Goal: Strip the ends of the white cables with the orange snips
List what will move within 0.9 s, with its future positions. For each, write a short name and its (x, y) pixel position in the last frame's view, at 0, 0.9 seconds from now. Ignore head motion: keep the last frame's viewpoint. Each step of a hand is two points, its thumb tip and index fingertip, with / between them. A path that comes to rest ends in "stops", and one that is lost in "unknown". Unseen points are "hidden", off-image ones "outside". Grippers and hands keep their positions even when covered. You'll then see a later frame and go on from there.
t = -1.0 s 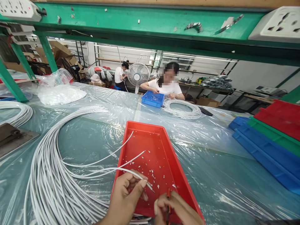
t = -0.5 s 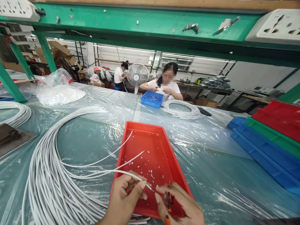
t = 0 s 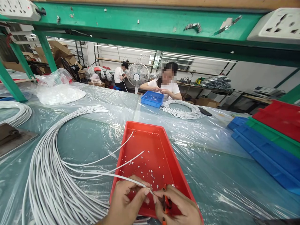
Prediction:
white cable: (121, 178) (128, 167)
right hand: (160, 200)/(154, 203) (152, 194)/(152, 201)

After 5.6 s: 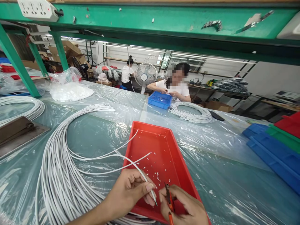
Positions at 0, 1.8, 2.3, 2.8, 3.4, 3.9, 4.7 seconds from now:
orange snips: (170, 203) (188, 210) (188, 208) (189, 206) (188, 205) (185, 197) (190, 202)
white cable: (133, 163) (127, 177) (125, 180) (123, 181) (123, 183) (122, 185) (117, 194)
left hand: (157, 184)/(156, 193) (161, 193)/(164, 198) (163, 193)/(161, 199) (162, 198)/(164, 200) (157, 195)/(163, 196) (162, 195)/(165, 202) (162, 190)/(163, 199)
right hand: (163, 193)/(163, 204) (167, 198)/(164, 192) unknown

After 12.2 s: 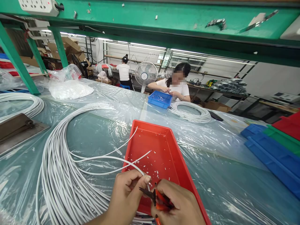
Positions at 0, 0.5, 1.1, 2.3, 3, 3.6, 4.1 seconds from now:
orange snips: (157, 200) (167, 200) (158, 199) (164, 205) (165, 200) (173, 200) (183, 219)
white cable: (130, 164) (130, 163) (129, 162) (132, 158) (131, 156) (134, 158) (133, 168)
left hand: (150, 175)/(151, 192) (148, 174)/(151, 191) (151, 175)/(153, 192) (149, 171)/(158, 185) (149, 169)/(158, 183) (148, 171)/(156, 180) (159, 188)/(158, 203)
right hand: (162, 203)/(166, 208) (156, 195)/(155, 204) (162, 204)/(164, 206) (164, 199)/(154, 198) (159, 197)/(153, 203) (164, 193)/(163, 201) (169, 214)/(164, 214)

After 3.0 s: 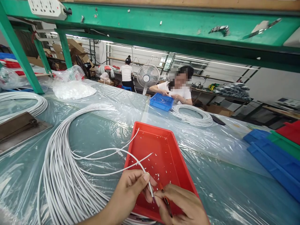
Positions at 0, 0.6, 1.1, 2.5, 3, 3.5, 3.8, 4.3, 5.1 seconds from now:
orange snips: (166, 203) (175, 204) (185, 222) outside outside outside (168, 161) (165, 160) (170, 199)
white cable: (134, 157) (137, 160) (135, 170) hidden hidden hidden hidden hidden hidden
white cable: (132, 166) (132, 166) (132, 166) (132, 166) (132, 166) (132, 166) (132, 163) (137, 163) (133, 165)
left hand: (151, 171)/(160, 186) (151, 173)/(158, 182) (161, 190)/(160, 206) outside (100, 220)/(108, 211) (146, 170)/(150, 166) (159, 177)/(159, 183) (150, 163)/(156, 169) (153, 174)/(157, 185)
right hand: (160, 200)/(155, 205) (165, 196)/(164, 204) (171, 217)/(167, 217) outside unknown

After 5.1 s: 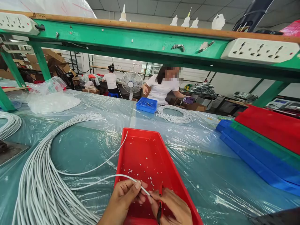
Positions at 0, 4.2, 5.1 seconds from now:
orange snips: (160, 203) (149, 205) (151, 190)
white cable: (124, 176) (120, 171) (122, 172)
left hand: (143, 181)/(147, 192) (141, 183)/(139, 198) (136, 177)/(143, 185)
right hand: (152, 198)/(148, 197) (152, 207)/(148, 211) (140, 199)/(140, 204)

